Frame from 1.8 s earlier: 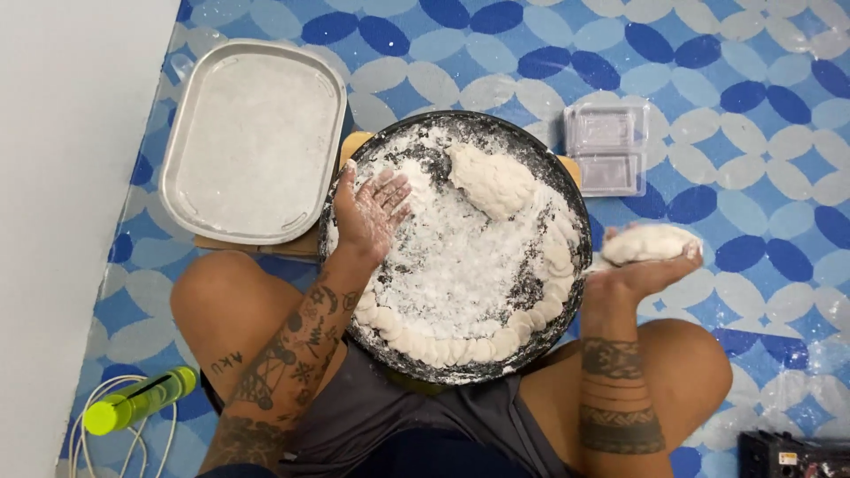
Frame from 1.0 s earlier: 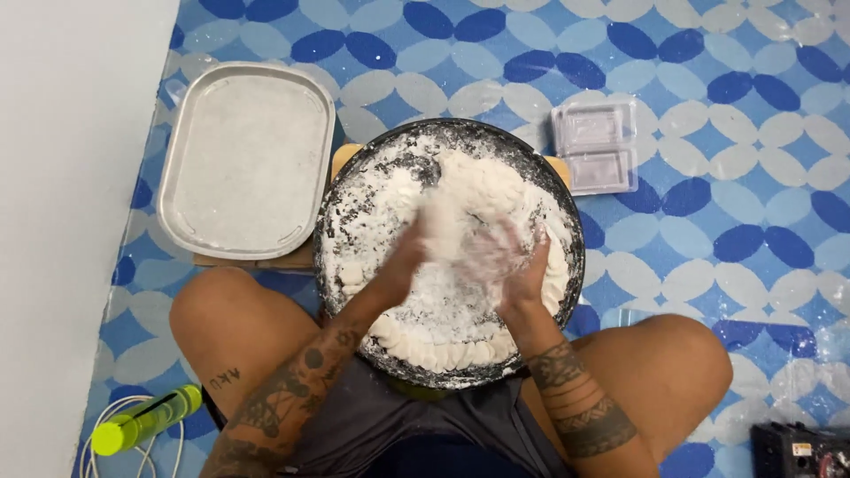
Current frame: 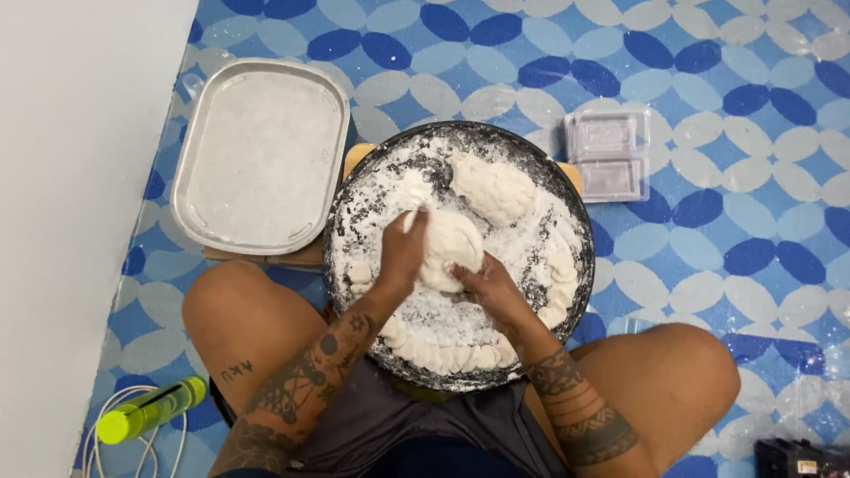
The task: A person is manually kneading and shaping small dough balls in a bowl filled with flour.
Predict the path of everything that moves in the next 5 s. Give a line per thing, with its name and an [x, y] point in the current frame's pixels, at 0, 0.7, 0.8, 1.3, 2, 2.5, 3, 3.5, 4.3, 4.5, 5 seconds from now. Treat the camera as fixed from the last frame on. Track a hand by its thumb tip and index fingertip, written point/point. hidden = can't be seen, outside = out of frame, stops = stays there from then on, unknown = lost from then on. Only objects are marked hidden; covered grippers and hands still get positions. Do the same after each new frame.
smooth floured dough ball: [450, 250] [475, 261] [473, 260] [459, 244] [532, 284] [454, 251] [451, 245] [470, 268] [459, 274] [444, 247] [591, 220]
left hand: [425, 213]/[429, 221] [464, 263]/[455, 236] [467, 261]/[450, 232] [439, 224]/[422, 219] [454, 257]/[464, 238] [446, 246]/[443, 226] [433, 232]/[426, 219] [438, 243]/[436, 239] [443, 231]/[452, 269] [409, 203]/[432, 227] [385, 181]/[396, 193]
right hand: [453, 267]/[458, 258] [489, 249]/[485, 247] [508, 241]/[479, 256] [480, 255]/[475, 250] [512, 245]/[460, 242] [475, 262]/[481, 245] [482, 246]/[489, 241] [482, 268]/[481, 255] [455, 278]/[468, 251] [505, 234]/[511, 212] [579, 225]/[606, 224]

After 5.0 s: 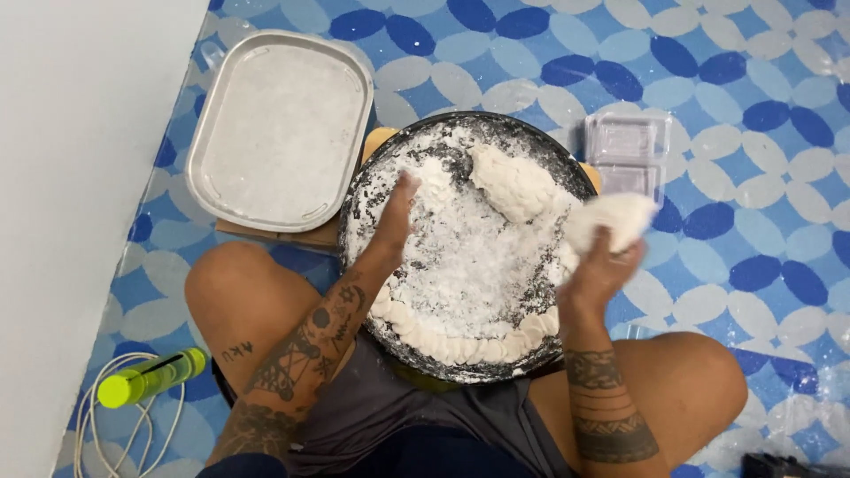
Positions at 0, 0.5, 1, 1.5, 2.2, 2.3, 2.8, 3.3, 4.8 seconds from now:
smooth floured dough ball: [610, 222] [428, 214] [478, 260] [459, 251] [517, 246] [499, 252] [475, 238] [489, 245] [510, 241]
left hand: [407, 167]/[414, 180] [417, 175]/[435, 185] [477, 245]/[469, 237] [457, 240]/[435, 225] [484, 247]/[484, 236] [477, 242]/[476, 236] [468, 230]/[457, 218] [498, 300]/[499, 257] [467, 235]/[471, 235]
right hand: [598, 225]/[624, 227] [453, 306]/[451, 285] [487, 252]/[488, 247] [478, 262]/[489, 253] [543, 234]/[544, 233] [519, 236]/[527, 241] [511, 229]/[503, 237] [548, 235]/[509, 237] [515, 232]/[527, 223]

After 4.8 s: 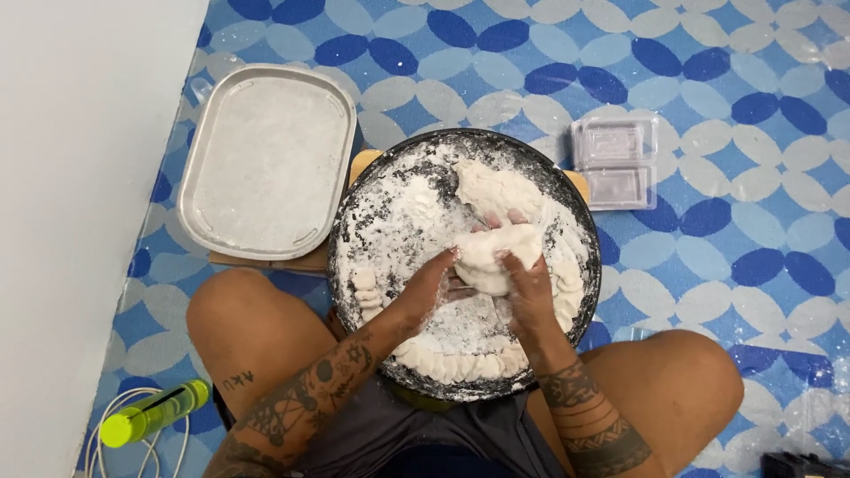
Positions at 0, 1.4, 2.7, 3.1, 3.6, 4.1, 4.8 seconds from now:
smooth floured dough ball: [498, 256] [485, 266] [461, 268] [452, 251] [471, 259] [485, 246] [494, 266]
left hand: [453, 253]/[460, 251] [479, 288]/[508, 272] [476, 256]/[475, 239] [444, 231]/[453, 215] [452, 238]/[429, 223] [452, 271]/[449, 239] [468, 270]/[469, 244]
right hand: [500, 247]/[515, 236] [527, 258]/[502, 256] [469, 299]/[464, 251] [537, 219]/[547, 201] [442, 281]/[481, 249] [505, 254]/[502, 231] [497, 274]/[504, 250]

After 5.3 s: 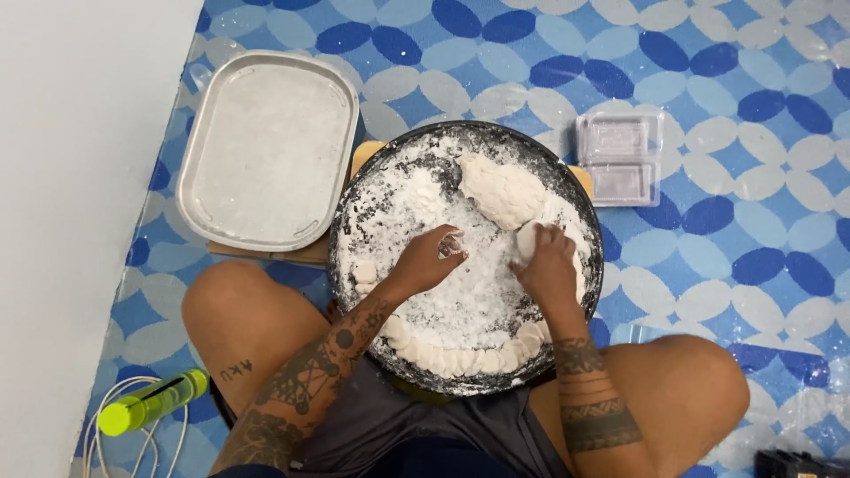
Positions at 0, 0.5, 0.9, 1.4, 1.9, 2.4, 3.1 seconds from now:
smooth floured dough ball: [530, 242] [552, 216] [557, 216] [550, 230] [469, 264] [470, 249] [447, 269]
left hand: [464, 255]/[461, 234] [463, 260]/[460, 239] [464, 262]/[460, 240] [467, 266]/[463, 241] [452, 292]/[459, 253] [451, 284]/[453, 242] [430, 278]/[441, 259]
right hand: [517, 258]/[540, 228] [526, 238]/[567, 215] [563, 224]/[580, 214] [527, 235]/[563, 236] [466, 267]/[495, 238] [469, 270]/[481, 235] [446, 287]/[455, 257]

